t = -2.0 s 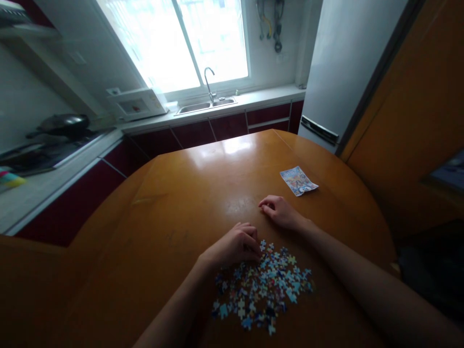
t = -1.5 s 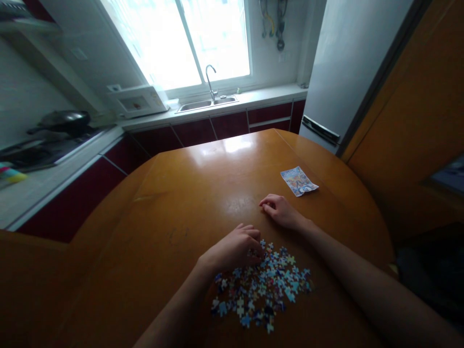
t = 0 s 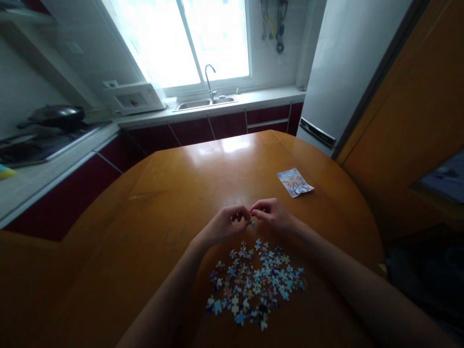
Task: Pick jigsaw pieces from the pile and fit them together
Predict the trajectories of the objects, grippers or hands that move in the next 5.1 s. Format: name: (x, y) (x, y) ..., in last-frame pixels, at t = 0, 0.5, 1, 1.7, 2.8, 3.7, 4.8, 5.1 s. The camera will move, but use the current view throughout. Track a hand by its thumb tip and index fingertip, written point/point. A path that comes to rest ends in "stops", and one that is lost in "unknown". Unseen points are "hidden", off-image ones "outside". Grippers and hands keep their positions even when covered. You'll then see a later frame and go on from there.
light blue jigsaw piece with dark marks: (252, 223) (253, 210) stops
left hand: (246, 223)/(248, 224) (251, 207)/(250, 203) (255, 214)/(251, 210) (253, 211)/(251, 211) (253, 215)/(252, 205) (251, 211)/(251, 209) stops
right hand: (252, 213)/(250, 215) (253, 210)/(253, 210) (255, 205)/(257, 204) (254, 210)/(254, 207) (256, 212)/(257, 210) (242, 271)/(245, 279) (234, 306)/(241, 307) (234, 303)/(238, 304)

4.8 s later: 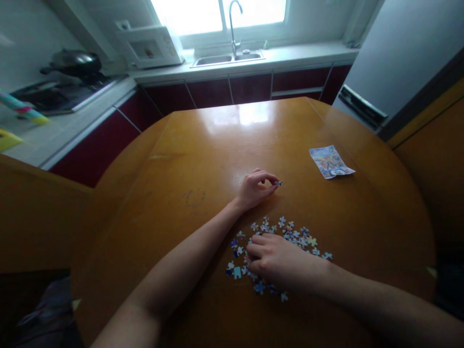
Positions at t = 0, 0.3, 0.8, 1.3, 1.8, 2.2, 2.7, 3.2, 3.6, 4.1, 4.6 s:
light blue jigsaw piece: hidden hidden hidden hidden hidden hidden hidden hidden hidden (306, 204) (279, 185)
left hand: (277, 185)/(278, 184) (277, 185)/(279, 184) (277, 186)/(278, 184) (277, 185)/(278, 183) (276, 185)/(277, 183) (276, 185)/(276, 183) (275, 184)/(276, 182) (275, 185)/(276, 182) (279, 191)/(278, 189) (277, 188)/(276, 189) (278, 194)/(276, 199)
right hand: (254, 272)/(260, 274) (254, 270)/(258, 271) (254, 274)/(262, 278) (274, 235)/(268, 242) (292, 211)/(289, 215) (300, 213)/(297, 215) (310, 227)/(305, 230) (320, 266)/(317, 271) (320, 266)/(317, 269) (309, 208)/(308, 210) (284, 186)/(279, 188)

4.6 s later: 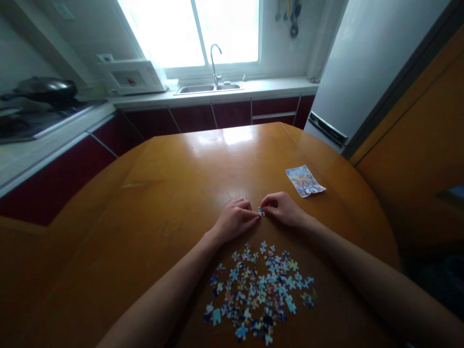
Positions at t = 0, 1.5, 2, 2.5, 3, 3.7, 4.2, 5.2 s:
left hand: (259, 218)/(259, 223) (259, 217)/(262, 218) (259, 218)/(263, 216) (259, 215)/(262, 212) (257, 214)/(264, 215) stops

